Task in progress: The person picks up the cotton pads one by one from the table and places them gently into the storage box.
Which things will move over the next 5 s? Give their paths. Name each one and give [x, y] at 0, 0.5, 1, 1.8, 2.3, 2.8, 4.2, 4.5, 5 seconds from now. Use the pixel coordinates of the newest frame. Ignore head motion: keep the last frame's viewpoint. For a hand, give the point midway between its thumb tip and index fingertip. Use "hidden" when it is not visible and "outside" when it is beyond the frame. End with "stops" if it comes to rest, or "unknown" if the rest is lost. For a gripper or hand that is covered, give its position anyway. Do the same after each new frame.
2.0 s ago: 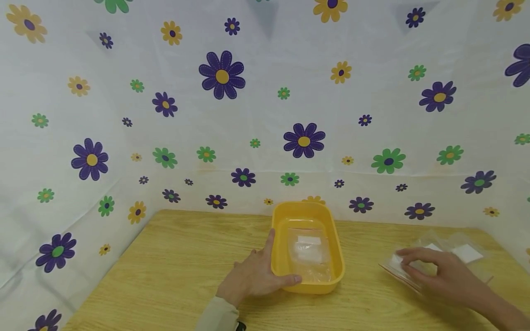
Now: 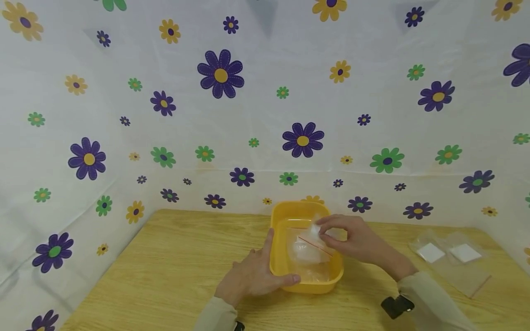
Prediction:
cotton pad in clear zip bag: [316, 234] [305, 241] [301, 251] [305, 251] stops
right hand: [321, 236] [309, 243] [303, 256] [302, 254] [308, 241] [321, 231] [381, 234] [390, 236] [409, 243]

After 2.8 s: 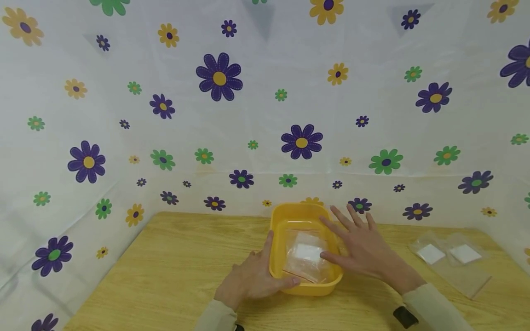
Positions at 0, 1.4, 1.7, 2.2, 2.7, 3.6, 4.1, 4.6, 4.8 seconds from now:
cotton pad in clear zip bag: [431, 255] [431, 255] [431, 255] [431, 255] [426, 252] [422, 254] stops
right hand: [320, 233] [380, 235] [390, 237] [409, 244] [420, 258] [425, 254] [416, 255] [417, 255] [420, 258]

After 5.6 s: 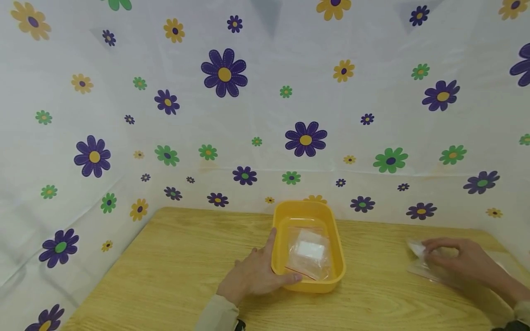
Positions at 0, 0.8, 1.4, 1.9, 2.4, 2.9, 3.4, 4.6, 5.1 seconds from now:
cotton pad in clear zip bag: [419, 251] [402, 239] [387, 232] [371, 228] [354, 224] [334, 220] [315, 224] [303, 254] [308, 255]
right hand: [419, 253] [402, 239] [388, 231] [372, 227] [355, 224] [337, 221] [318, 224] [298, 246] [302, 242]

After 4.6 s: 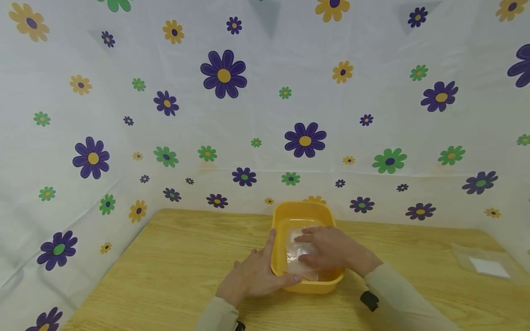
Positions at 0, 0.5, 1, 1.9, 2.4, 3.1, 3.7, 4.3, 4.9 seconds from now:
cotton pad in clear zip bag: [489, 268] [489, 268] [489, 268] [489, 268] [489, 268] [480, 265] [474, 263] [466, 261] [459, 259]
right hand: [298, 247] [301, 243] [314, 231] [360, 229] [387, 233] [428, 236] [449, 249] [442, 251] [443, 254]

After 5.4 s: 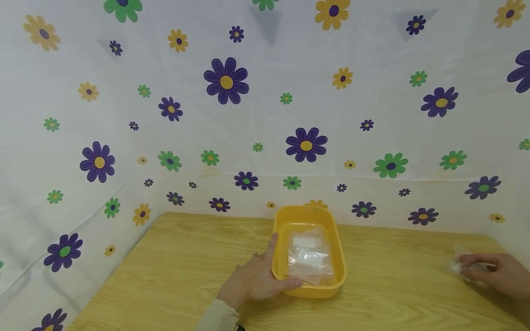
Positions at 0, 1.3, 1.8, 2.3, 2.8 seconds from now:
cotton pad in clear zip bag: [460, 264] [403, 251] [365, 240] [333, 242] [311, 242]
right hand: [453, 265] [404, 256] [369, 248] [341, 249] [318, 246]

